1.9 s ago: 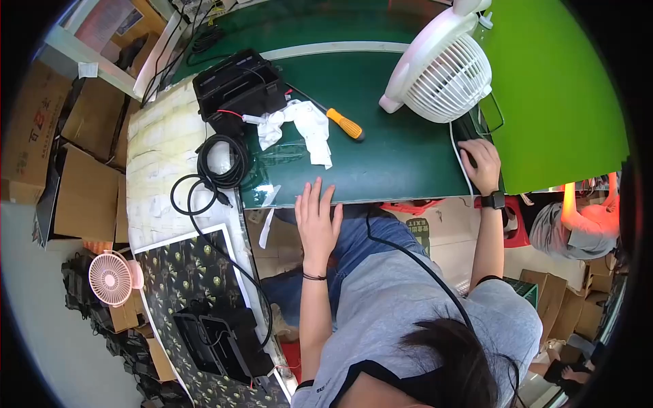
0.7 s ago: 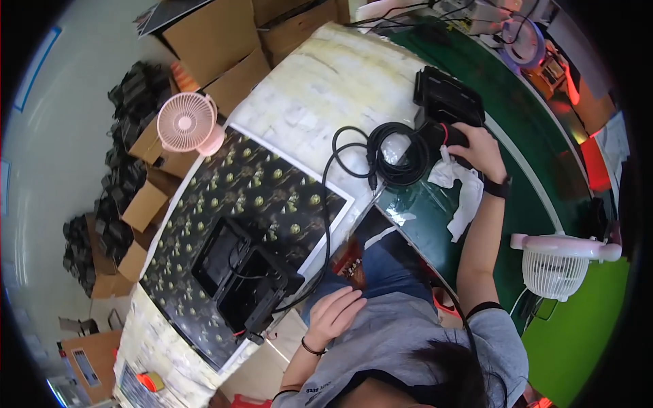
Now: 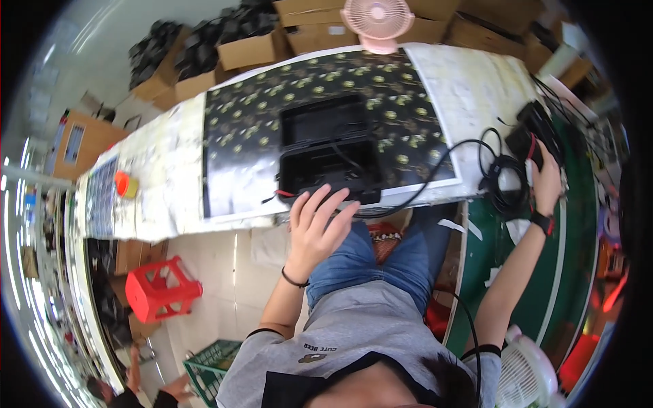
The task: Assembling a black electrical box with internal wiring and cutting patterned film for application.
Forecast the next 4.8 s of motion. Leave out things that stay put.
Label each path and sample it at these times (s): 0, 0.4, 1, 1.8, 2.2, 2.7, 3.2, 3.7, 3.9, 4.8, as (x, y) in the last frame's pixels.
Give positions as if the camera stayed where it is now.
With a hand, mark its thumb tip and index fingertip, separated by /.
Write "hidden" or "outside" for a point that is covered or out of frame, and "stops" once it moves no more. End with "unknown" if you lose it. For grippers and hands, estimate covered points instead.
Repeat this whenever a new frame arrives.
black hinged plastic box: (329, 153) (331, 156) (331, 153) (363, 161) (363, 168) (381, 164) (380, 149) (386, 150) (383, 151) (382, 155)
black hinged plastic box: (533, 135) (535, 149) stops
orange-handled screwdriver: hidden hidden hidden (446, 150) (419, 145) (441, 143) (442, 126) (451, 132) stops
left hand: (344, 215)/(354, 204) (318, 203)/(316, 186) (307, 192)/(300, 169) (345, 216)/(339, 208) (340, 227)/(323, 198) (311, 221)/(314, 205) (312, 176)/(322, 154) (344, 176)/(341, 167) (366, 194)/(367, 170) (386, 218)/(369, 182)
right hand: (536, 161)/(543, 140) (545, 235)/(555, 226) (524, 278)/(536, 272) (449, 155)/(448, 139) (403, 149)/(411, 127) (424, 144)/(433, 119) (423, 133)/(432, 100) (428, 141)/(440, 109) (428, 141)/(439, 109) (425, 145)/(438, 111)

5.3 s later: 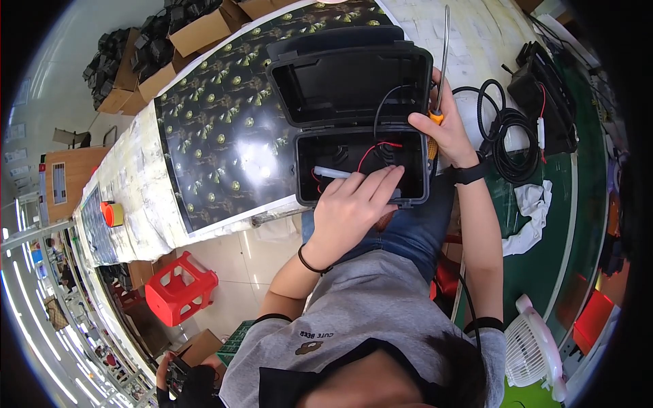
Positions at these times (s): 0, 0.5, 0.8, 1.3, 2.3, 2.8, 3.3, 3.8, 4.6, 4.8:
black hinged plastic box: (357, 124) (356, 125) (369, 122) (368, 123) (362, 112) (362, 111) (361, 111) (357, 117) (350, 100) (350, 98)
orange-handled screwdriver: (439, 100) (470, 103) (482, 100) (482, 100) (459, 94) (457, 93) (466, 95) (460, 96) (429, 76) (431, 76)
left hand: (386, 210)/(399, 167) (388, 208)/(399, 174) (403, 198)/(410, 161) (352, 197)/(315, 191) (336, 158)/(305, 129) (335, 166)/(320, 139) (334, 164)/(325, 134) (335, 177)/(326, 143) (330, 149)/(314, 112) (330, 149)/(313, 115)
right hand: (408, 116)/(418, 67) (445, 129)/(447, 83) (456, 103)/(462, 75) (447, 104)/(455, 58) (425, 110)/(427, 60) (423, 108)/(427, 57) (431, 107)/(435, 103) (416, 113)/(411, 100) (395, 75)/(392, 62) (394, 77)/(392, 62)

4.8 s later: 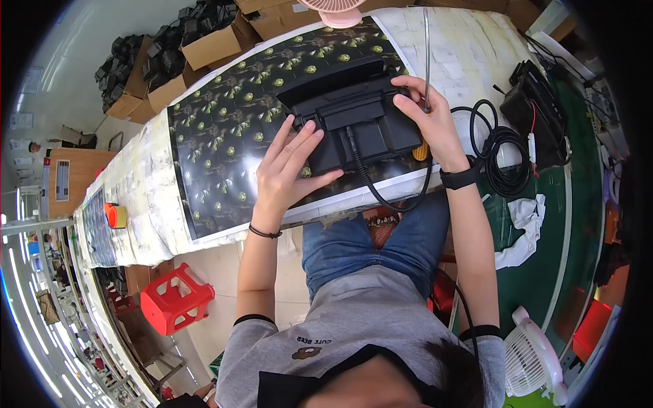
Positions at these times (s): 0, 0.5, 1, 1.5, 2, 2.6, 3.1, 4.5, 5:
black hinged plastic box: (353, 118) (352, 116) (351, 121) (350, 123) (354, 97) (356, 92) (346, 114) (332, 110) (334, 108)
orange-handled screwdriver: (426, 98) (426, 56) (366, 62) (367, 62) (458, 102) (414, 111) (438, 128) (416, 162) (399, 162)
left hand: (333, 165)/(319, 133) (332, 163)/(317, 131) (334, 165)/(317, 134) (351, 168)/(330, 122) (354, 120)/(354, 96) (353, 100)/(346, 75) (358, 106)/(344, 82) (308, 128)/(283, 101) (324, 146)/(282, 114)
right hand: (393, 99)/(391, 86) (390, 53)/(387, 49) (359, 67)/(357, 56) (364, 66)/(364, 54) (439, 92)/(433, 81) (403, 130)/(412, 108) (402, 137)/(425, 148) (434, 191)/(427, 154) (424, 193)/(409, 162)

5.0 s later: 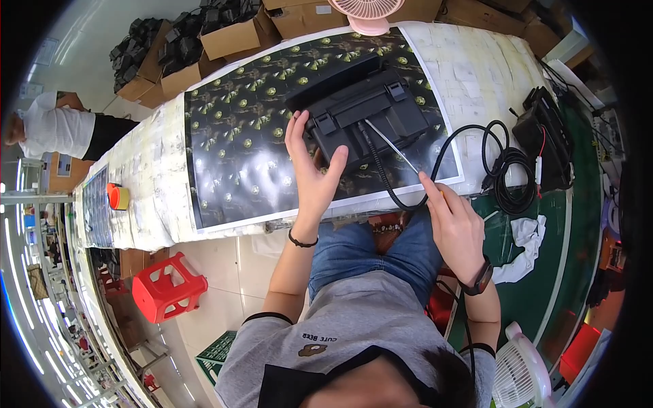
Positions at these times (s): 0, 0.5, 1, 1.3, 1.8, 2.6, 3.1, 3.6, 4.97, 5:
black hinged plastic box: (359, 112) (359, 114) (357, 117) (356, 120) (350, 119) (357, 127) (353, 127) (347, 143) (375, 164) (375, 165)
orange-handled screwdriver: (416, 171) (413, 184) (403, 194) (405, 189) (395, 190) (506, 163) (527, 177) (490, 132) (477, 125) (479, 124)
coiled black power cable: (512, 180) (512, 180) (512, 180) (512, 180) (512, 180) (516, 171) (513, 172) (494, 125) (471, 128) (471, 128)
left hand: (345, 148)/(307, 112) (349, 158)/(308, 122) (356, 161)/(309, 131) (359, 164)/(309, 134) (354, 164)/(305, 134) (323, 165)/(288, 132) (323, 164)/(286, 135) (316, 178)/(270, 138) (296, 173)/(307, 150) (298, 173)/(309, 151)
right hand: (436, 204)/(426, 173) (427, 214)/(416, 179) (428, 231)/(418, 197) (432, 229)/(416, 193) (413, 221)/(408, 186) (493, 189)/(511, 172) (509, 193)/(522, 178) (482, 158)/(493, 143) (430, 145)/(455, 144) (431, 147)/(458, 144)

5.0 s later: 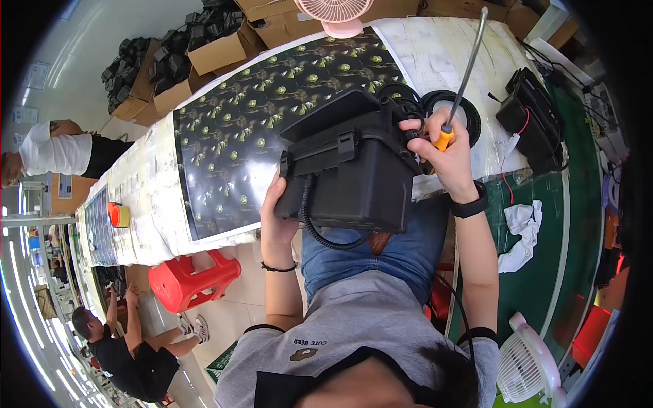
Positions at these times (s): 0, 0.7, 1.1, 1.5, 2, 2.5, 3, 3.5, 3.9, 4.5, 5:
black hinged plastic box: (347, 165) (341, 170) (290, 147) (288, 146) (250, 163) (153, 193) stops
black hinged plastic box: (531, 118) (531, 118) (531, 118) (531, 118) (531, 118) (524, 109) (530, 122) (519, 105) (439, 79) (347, 139) (373, 142)
orange-handled screwdriver: (453, 112) (462, 113) (428, 122) (428, 98) (447, 100) (557, 134) (556, 137) (537, 126) (465, 123) (446, 140) (485, 107)
coiled black power cable: (441, 117) (438, 113) (439, 119) (376, 81) (250, 153) (148, 185) (149, 180) stops
left hand: (279, 180)/(291, 158) (296, 200)/(271, 153) (254, 173)/(235, 156) (258, 172)/(236, 156) (221, 190)/(199, 185) (169, 204)/(147, 208) (204, 197)/(192, 191) (287, 170)/(289, 163) (311, 167)/(305, 151) (324, 185)/(318, 151) (333, 200)/(342, 180)
right hand: (406, 142)/(433, 136) (414, 133)/(440, 135) (437, 148)/(446, 134) (402, 131)/(425, 125) (404, 115)/(433, 124) (550, 116)/(556, 135) (538, 155)/(552, 143) (535, 154)/(544, 141) (477, 146)/(485, 124) (432, 145)/(429, 130) (482, 116)/(487, 116)

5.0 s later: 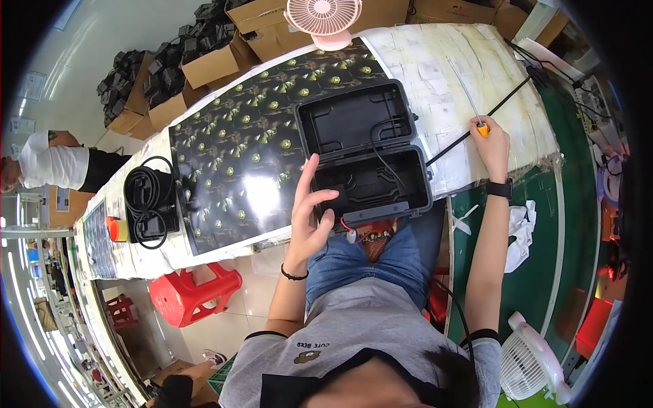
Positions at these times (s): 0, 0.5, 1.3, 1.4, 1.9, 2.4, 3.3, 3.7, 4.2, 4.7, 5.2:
black hinged plastic box: (365, 153) (370, 146) (370, 161) (368, 162) (358, 169) (359, 170) (362, 165) (366, 160) (362, 162) (356, 165) (353, 169)
orange-handled screwdriver: (475, 112) (528, 122) (443, 123) (435, 125) (421, 129) (419, 131) (440, 128) (442, 123) (435, 126) (427, 126) (420, 133)
coiled black power cable: (531, 78) (535, 82) (520, 146) stops
left hand: (328, 212)/(336, 192) (334, 206)/(342, 187) (320, 199)/(319, 202) (322, 205)/(322, 210) (331, 238)/(340, 238) (341, 240)/(357, 236) (344, 246)/(364, 235) (331, 231)/(331, 225) (322, 201)/(342, 164) (358, 209)/(380, 176) (358, 226)/(381, 200)
right hand: (473, 122)/(478, 121) (506, 127)/(508, 124) (438, 137)/(436, 122) (434, 134)/(432, 116) (405, 146)/(402, 127) (400, 150)/(401, 126) (412, 154)/(418, 117) (415, 147)/(421, 118) (409, 151)/(416, 129) (403, 159)/(410, 141) (405, 160)/(419, 150)

